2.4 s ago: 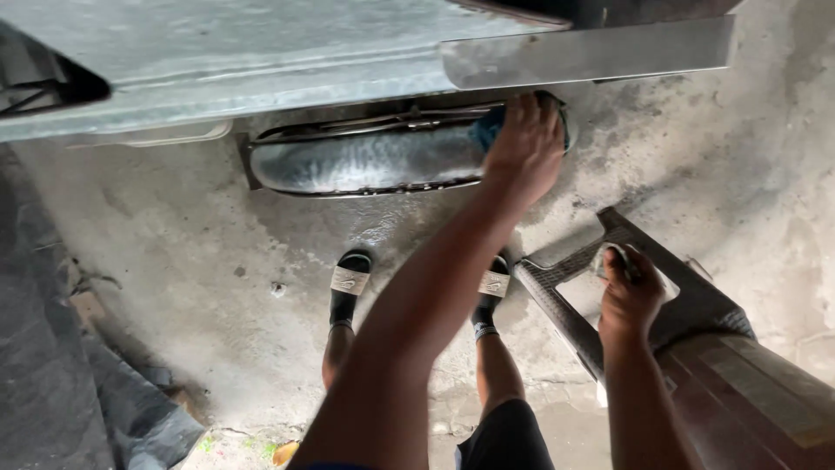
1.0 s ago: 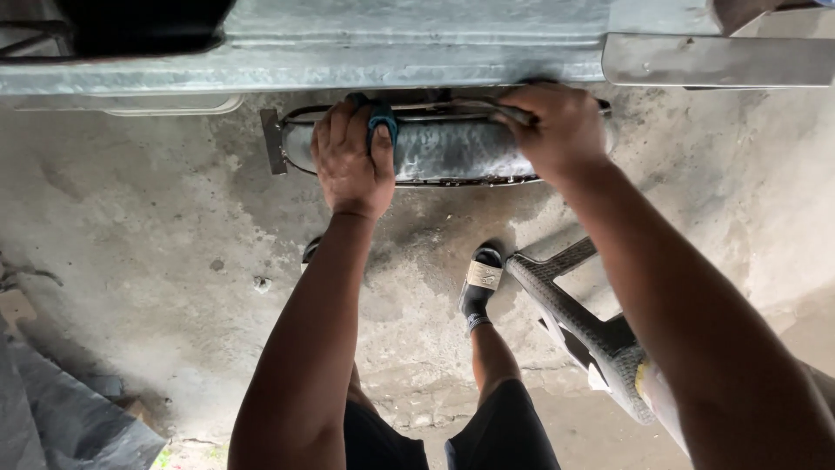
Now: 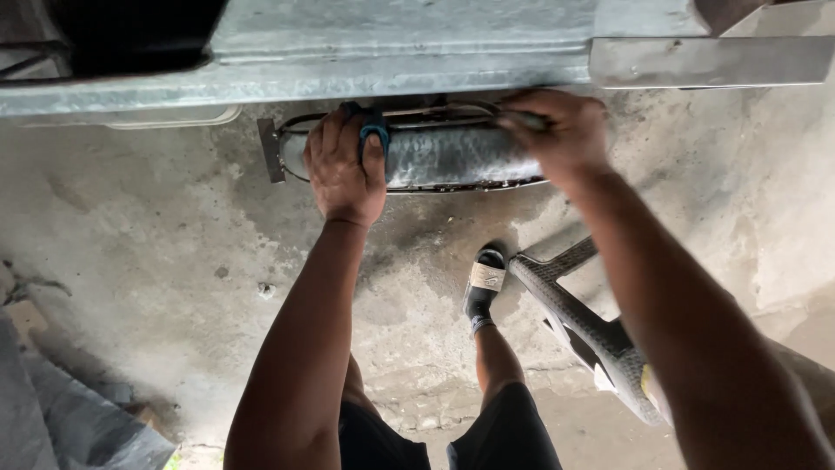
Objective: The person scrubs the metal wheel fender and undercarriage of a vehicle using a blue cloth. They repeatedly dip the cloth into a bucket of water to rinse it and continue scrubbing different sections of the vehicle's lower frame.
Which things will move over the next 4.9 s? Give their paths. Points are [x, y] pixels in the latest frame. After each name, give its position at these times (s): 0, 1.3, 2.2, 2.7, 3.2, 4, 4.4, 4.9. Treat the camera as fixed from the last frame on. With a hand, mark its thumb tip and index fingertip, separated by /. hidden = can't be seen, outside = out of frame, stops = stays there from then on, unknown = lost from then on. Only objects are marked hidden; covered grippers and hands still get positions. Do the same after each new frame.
blue cloth: [369, 125] [540, 140] [386, 129] [438, 121] [448, 116] [455, 120] [448, 122] [456, 121]
small gray folded sandpaper: [524, 120] [670, 208] [609, 134] hidden hidden hidden hidden hidden
left hand: [375, 136]/[362, 113] [594, 163]/[608, 119] [392, 135]/[375, 114] [445, 126]/[428, 103] [451, 126]/[432, 118] [460, 120]/[442, 119] [457, 121]/[438, 117] [455, 130]/[438, 119]
right hand: [494, 117]/[498, 107] [684, 201]/[681, 190] [595, 149]/[606, 116] [579, 142]/[570, 117] [526, 176]/[565, 133] [564, 179]/[611, 149] [587, 137]/[600, 111] [573, 156]/[574, 120]

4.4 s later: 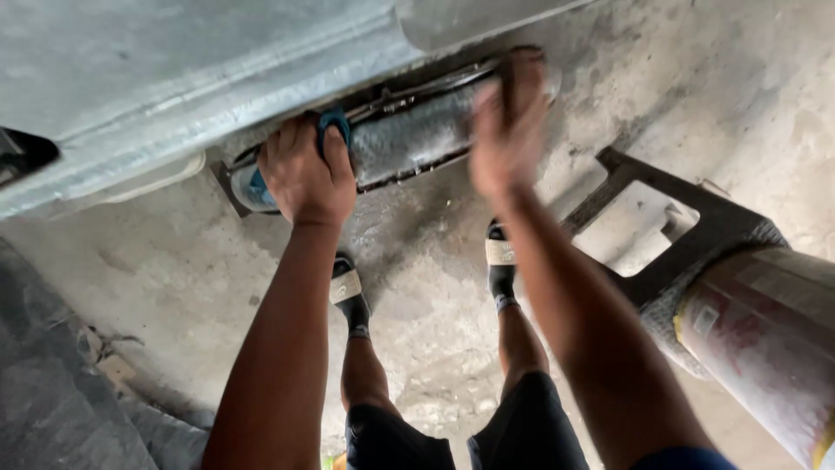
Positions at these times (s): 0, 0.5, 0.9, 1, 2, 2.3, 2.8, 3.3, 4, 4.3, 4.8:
blue cloth: [330, 124] [338, 120] [335, 122] [326, 125] [324, 128] [322, 135] [320, 136] [320, 120] [312, 127] [312, 121] [312, 116]
small gray folded sandpaper: hidden hidden [513, 81] [363, 146] [379, 154] [517, 90] [505, 96] [506, 74] [376, 126] [507, 75] [522, 66]
left hand: [334, 122]/[321, 120] [335, 130]/[322, 123] [335, 129]/[321, 116] [327, 128]/[316, 127] [324, 137]/[313, 135] [327, 139]/[314, 138] [323, 135]/[311, 134] [321, 134]/[310, 131] [317, 131]/[304, 128] stops
right hand: [476, 95]/[501, 56] [454, 124]/[456, 81] [517, 101]/[509, 84] [396, 154]/[384, 138] [418, 172]/[400, 137] [512, 114]/[506, 81] [499, 114]/[488, 75] [496, 110]/[481, 76] [413, 149]/[398, 116] [507, 103]/[501, 63] [519, 90]/[517, 60]

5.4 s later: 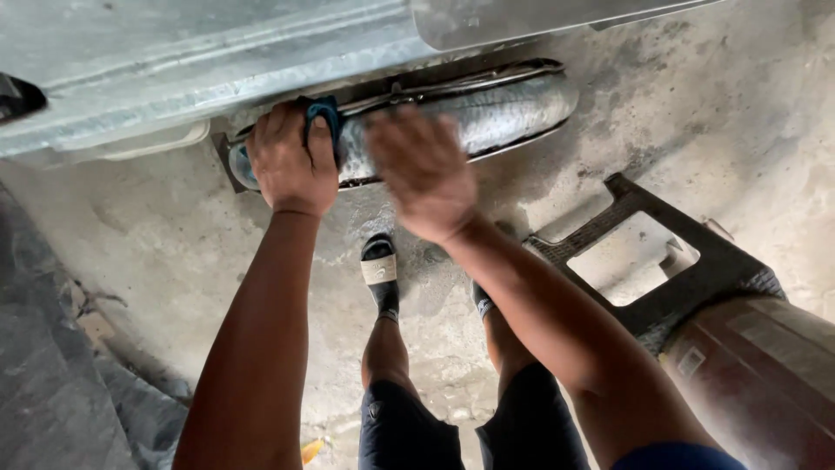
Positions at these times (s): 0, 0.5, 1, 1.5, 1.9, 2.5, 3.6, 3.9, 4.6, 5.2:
blue cloth: [320, 112] [316, 110] [323, 120] [318, 120] [319, 119] [323, 106] [420, 128] [279, 150] [268, 143] [266, 150]
small gray folded sandpaper: [514, 91] [488, 95] [549, 92] [530, 90] [546, 99] [436, 114] [360, 129] [339, 133] [483, 103] [449, 114]
left hand: [321, 121]/[311, 118] [320, 121]/[308, 116] [324, 121]/[313, 116] [322, 123]/[312, 120] [320, 121]/[310, 121] [327, 124]/[315, 115] [437, 162]/[424, 116] [282, 161]/[273, 144] [276, 156]/[264, 138] [272, 159]/[261, 142]
right hand: [401, 148]/[381, 128] [498, 134]/[478, 103] [546, 127]/[542, 88] [524, 133]/[523, 89] [507, 136]/[550, 77] [419, 173]/[432, 125] [557, 154]/[564, 123] [344, 210]/[341, 147] [438, 175]/[467, 105] [406, 189]/[431, 119]

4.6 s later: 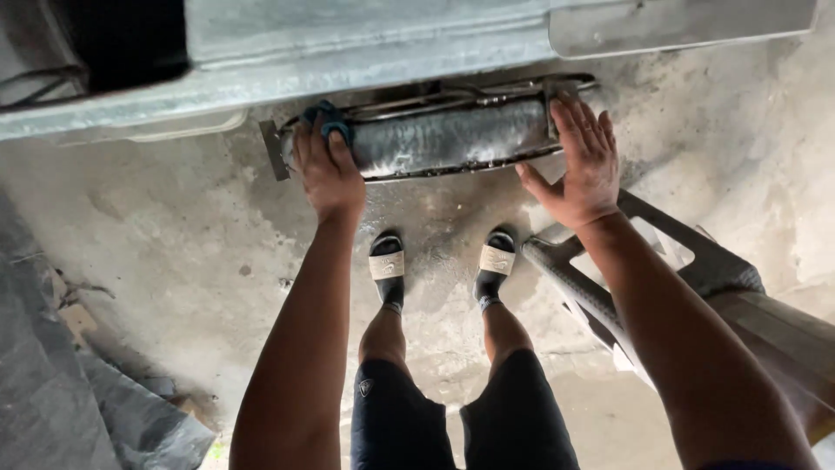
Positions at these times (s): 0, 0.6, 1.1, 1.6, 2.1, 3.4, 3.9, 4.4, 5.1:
blue cloth: [327, 123] [323, 130] [326, 131] [317, 123] [317, 123] [341, 126] [326, 126] [373, 277] outside
small gray folded sandpaper: [561, 102] [527, 110] [543, 115] [534, 118] [544, 117] [420, 108] [472, 108] [516, 187] outside
left hand: [336, 136]/[322, 118] [330, 139]/[316, 122] [331, 138]/[315, 119] [324, 138]/[309, 119] [322, 138]/[306, 119] [347, 138]/[337, 116] [333, 137]/[317, 126] [348, 273]/[364, 252] outside
right hand: [506, 166]/[543, 103] [473, 177]/[509, 112] [499, 172]/[521, 116] [501, 179]/[520, 125] [496, 178]/[513, 128] [395, 199]/[398, 130] [442, 177]/[445, 120] [535, 189]/[520, 170] outside

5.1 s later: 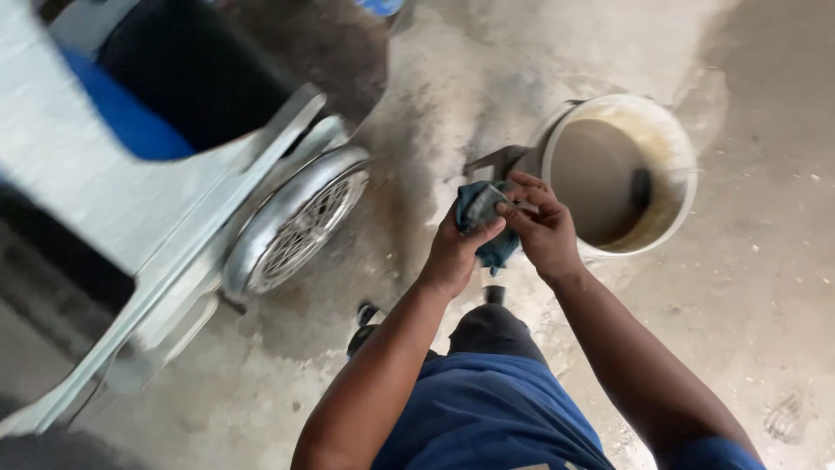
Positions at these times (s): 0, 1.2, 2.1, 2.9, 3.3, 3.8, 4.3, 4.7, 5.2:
blue cloth: [488, 228] hidden hidden hidden [586, 182] [564, 167] [585, 180] [602, 149] [567, 179]
small gray folded sandpaper: [488, 205] hidden hidden [545, 173] [547, 174] [544, 183] [543, 174] [547, 171] [554, 166]
left hand: [486, 215]/[489, 197] [561, 183]/[559, 178] [546, 184]/[541, 187] [544, 173]/[537, 169] [545, 183]/[538, 179] [546, 183]/[543, 179] [540, 175]/[538, 172] [578, 166]/[586, 160] [556, 175]/[563, 169]
right hand: [503, 206]/[502, 200] [567, 188]/[568, 178] [566, 192]/[564, 188] [566, 195]/[563, 190] [640, 157]/[633, 149] [568, 169]/[569, 159] [640, 155]/[628, 154] [598, 132]/[595, 133] [578, 132]/[563, 151]

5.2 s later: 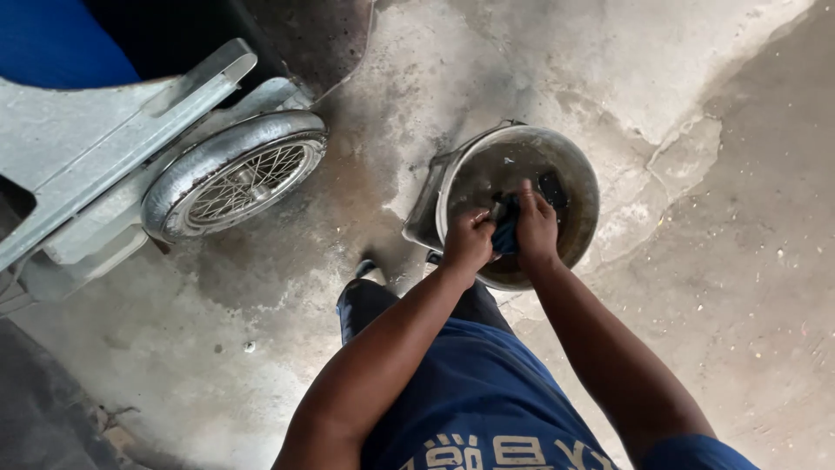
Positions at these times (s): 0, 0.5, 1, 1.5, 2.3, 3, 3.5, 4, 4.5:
blue cloth: [505, 228] [423, 213] [300, 193] [203, 193] [241, 174] [272, 159] [281, 153] [274, 158] [260, 160]
small gray folded sandpaper: [496, 211] [404, 199] [252, 229] [177, 217] [246, 178] [228, 198] [211, 205] [221, 196] [201, 214]
left hand: [495, 222]/[505, 217] [404, 213]/[411, 201] [248, 239]/[247, 226] [193, 238]/[182, 222] [273, 214]/[257, 180] [263, 232]/[243, 197] [256, 228]/[233, 198] [266, 220]/[244, 193] [250, 234]/[223, 206]
right hand: [527, 183]/[511, 197] [429, 175]/[429, 177] [291, 160]/[295, 166] [214, 208]/[202, 194] [273, 141]/[273, 137] [255, 130]/[265, 135] [266, 124]/[271, 125] [258, 136]/[264, 131] [253, 135]/[257, 136]

